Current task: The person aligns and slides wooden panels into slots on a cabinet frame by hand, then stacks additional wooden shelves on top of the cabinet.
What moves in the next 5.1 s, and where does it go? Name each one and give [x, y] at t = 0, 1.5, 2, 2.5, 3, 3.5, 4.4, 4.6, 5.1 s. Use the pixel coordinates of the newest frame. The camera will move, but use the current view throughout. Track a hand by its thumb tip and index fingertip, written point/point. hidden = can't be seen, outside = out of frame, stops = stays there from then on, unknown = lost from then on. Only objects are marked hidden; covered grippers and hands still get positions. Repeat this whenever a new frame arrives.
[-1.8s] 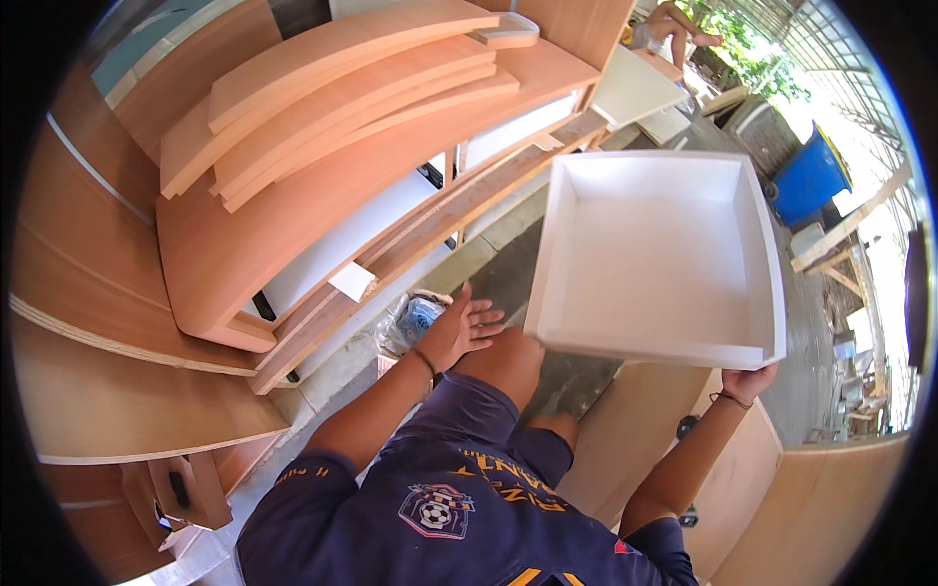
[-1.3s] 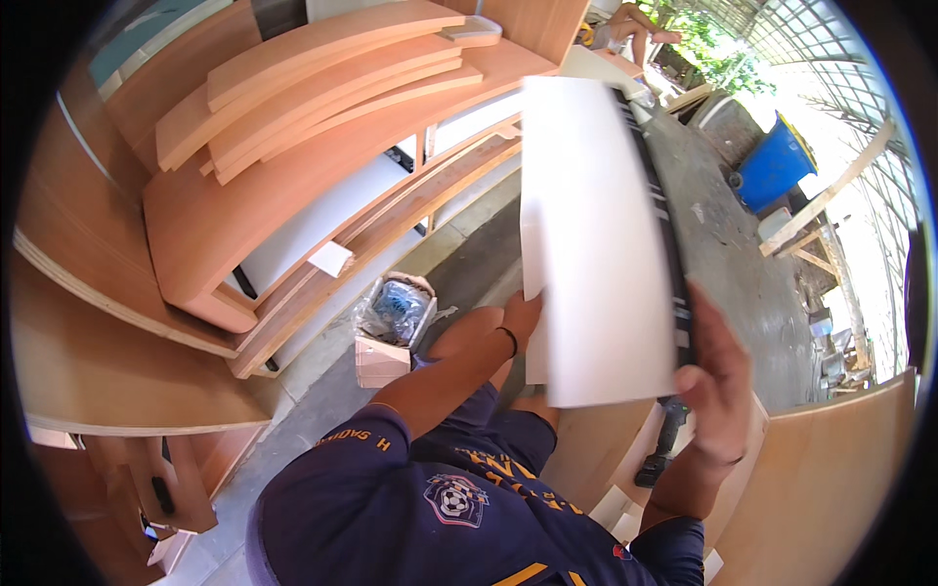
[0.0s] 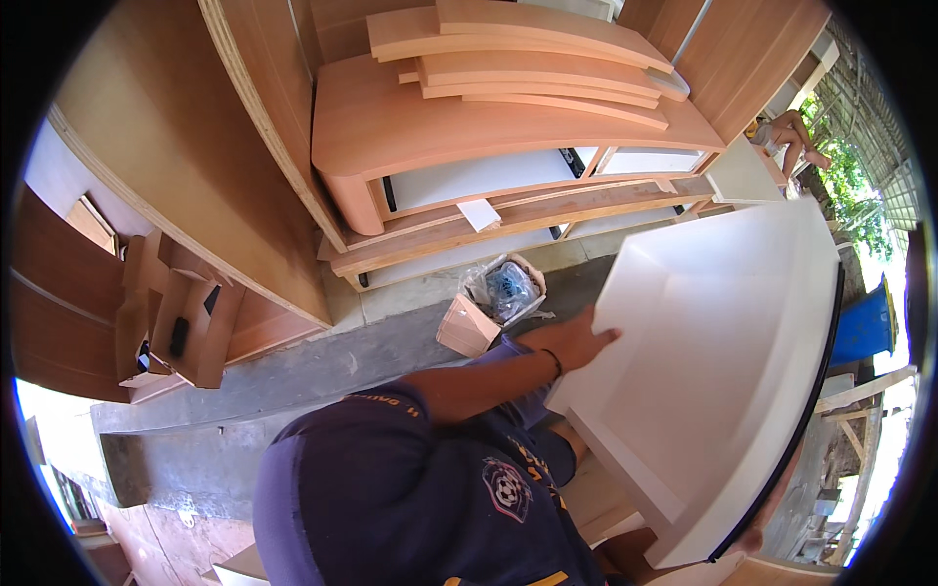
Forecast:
white drawer with black slides: [703, 374] [515, 257] [515, 258] [523, 258] [521, 257] [519, 258] [521, 256] stops
left hand: [619, 334]/[597, 309] [356, 256]/[368, 250] [356, 258]/[367, 249] [369, 253]/[383, 246] [370, 250]/[378, 243] [363, 251]/[375, 244] [372, 245]/[380, 238] [372, 246]/[379, 238] [372, 254]/[403, 249]
right hand: [768, 546]/[790, 415] [618, 276]/[596, 264] [614, 275]/[592, 265] [620, 272]/[600, 259] [617, 271]/[598, 260] [618, 273]/[599, 261] [619, 270]/[600, 257] [619, 269]/[601, 257] [625, 272]/[610, 261]

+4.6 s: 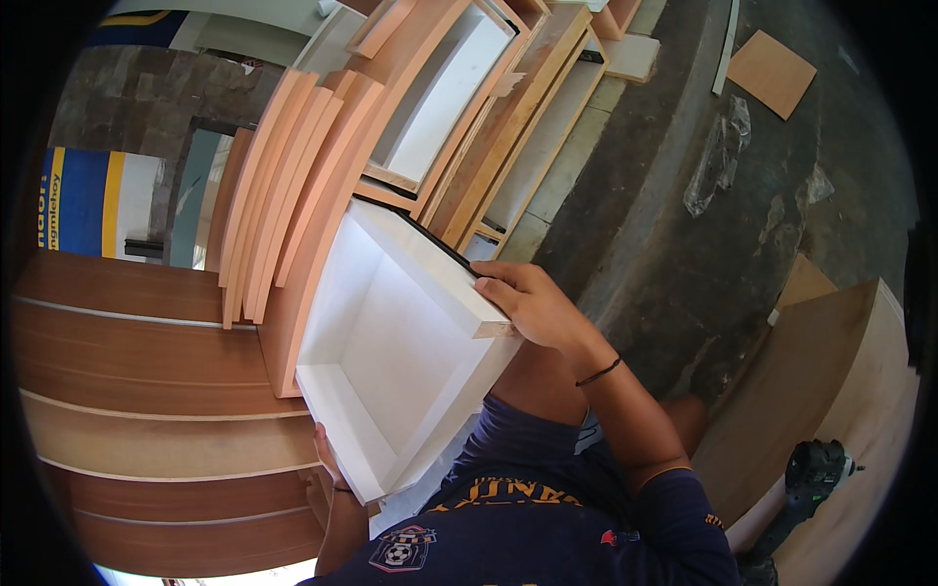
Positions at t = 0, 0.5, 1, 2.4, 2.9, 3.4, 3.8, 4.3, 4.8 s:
white drawer with black slides: [402, 347] [398, 344] [437, 311] [415, 303] [370, 344] [364, 321] [358, 314] [365, 292] [367, 285]
left hand: [315, 424]/[337, 400] [323, 425]/[349, 399] [365, 421]/[386, 388] [346, 379]/[361, 364] [282, 358]/[273, 343] [304, 339]/[290, 323] [305, 340]/[291, 324] [308, 341]/[290, 325] [315, 346]/[290, 327]
right hand: [479, 282]/[473, 272] [515, 256]/[508, 248] [605, 178]/[582, 180] [528, 173]/[518, 169] [410, 410]/[392, 369] [384, 380]/[377, 344] [375, 358]/[361, 326] [362, 324]/[350, 296] [357, 322]/[346, 299]

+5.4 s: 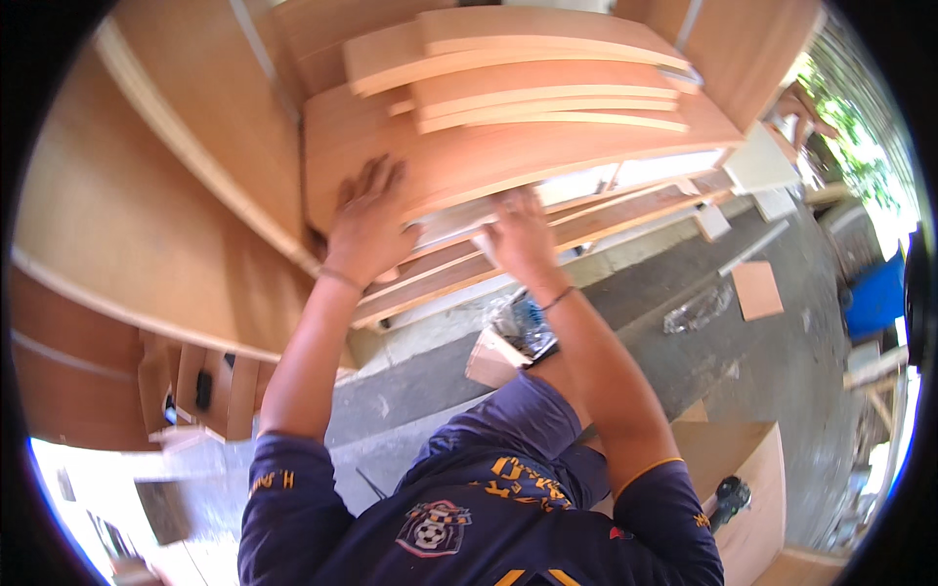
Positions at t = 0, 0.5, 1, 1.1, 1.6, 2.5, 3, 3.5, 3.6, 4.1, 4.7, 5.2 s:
white drawer with black slides: [506, 208] [492, 216] hidden hidden hidden hidden hidden hidden hidden [503, 218] [522, 219] [542, 298]
left hand: [406, 228]/[397, 161] [410, 224]/[403, 163] [394, 228]/[400, 182] [389, 239]/[399, 182] [401, 246]/[406, 186] [408, 242]/[408, 191] [407, 238]/[407, 185] [411, 235]/[408, 193] [411, 236]/[408, 194] [420, 236]/[403, 181] [425, 214]/[405, 171] [427, 218]/[403, 169]
right hand: [481, 228]/[491, 196] [499, 225]/[515, 190] [508, 240]/[523, 209] [511, 243]/[521, 212] [507, 244]/[517, 214] [615, 222]/[625, 202] [612, 232]/[622, 217] [599, 236]/[615, 216] [597, 236]/[613, 215] [495, 245]/[507, 214] [512, 259]/[528, 227] [571, 414]/[595, 382]

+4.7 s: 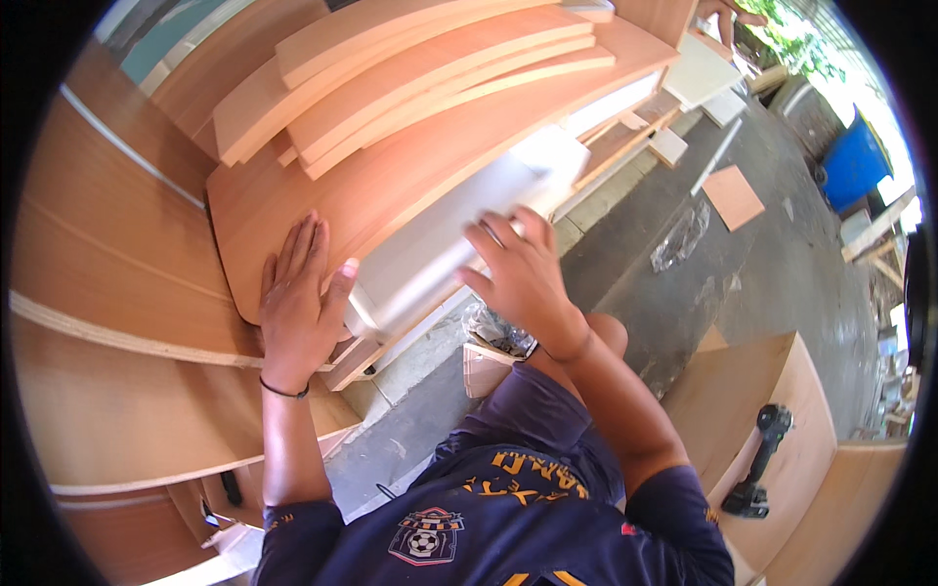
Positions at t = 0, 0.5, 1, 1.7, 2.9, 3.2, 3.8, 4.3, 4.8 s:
white drawer with black slides: [462, 227] [513, 306] [521, 312] [473, 229] [523, 315] [483, 245] [461, 213] stops
white drawer with black slides: [611, 105] [611, 105] [611, 105] [611, 105] [611, 105] [611, 105] [611, 108] [664, 158] [616, 106]
right hand: [468, 271]/[473, 231] [583, 413]/[599, 376] [583, 424]/[603, 380] [459, 278]/[471, 229] [581, 421]/[592, 379] [495, 310]/[500, 262] [603, 133]/[589, 105] [713, 238]/[713, 223] [591, 133]/[589, 96]

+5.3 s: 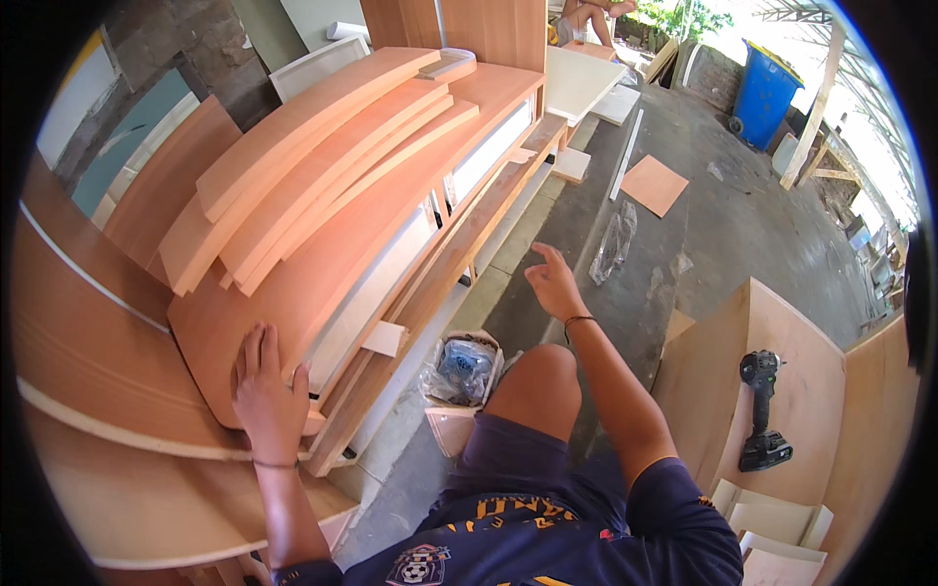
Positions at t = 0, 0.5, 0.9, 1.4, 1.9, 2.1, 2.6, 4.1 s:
small wooden spacer: [385, 338] [385, 338] [385, 338] [409, 304] hidden hidden hidden hidden
left hand: [301, 368]/[275, 323] [321, 299]/[316, 254] [321, 314]/[317, 262] [329, 312]/[329, 258] [330, 319]/[330, 262] [330, 317]/[329, 261] [325, 319]/[328, 263] [342, 303]/[348, 246]
right hand: [529, 272]/[531, 245] [499, 334]/[498, 315] [418, 370]/[425, 336] [405, 316]/[420, 294] [416, 314]/[418, 287] [407, 326]/[412, 294] [403, 327]/[413, 294] [497, 164]/[521, 162]

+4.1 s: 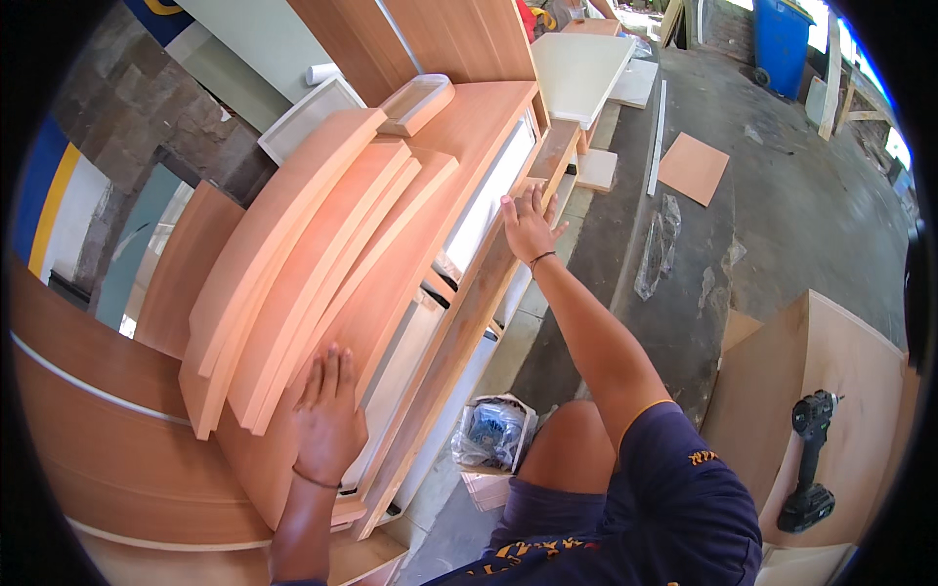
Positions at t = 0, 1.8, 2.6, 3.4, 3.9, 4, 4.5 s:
left hand: [349, 408]/[340, 355] [332, 430]/[336, 366] [338, 427]/[337, 368] [347, 414]/[349, 362] [366, 393]/[363, 353] [370, 388]/[366, 349] [366, 371]/[367, 323]
right hand: [499, 203]/[529, 189] [540, 159]/[566, 148] [536, 129]/[532, 127] [552, 124]/[545, 117] [560, 119]/[555, 115] [574, 121]/[569, 118] [662, 368]/[660, 361]

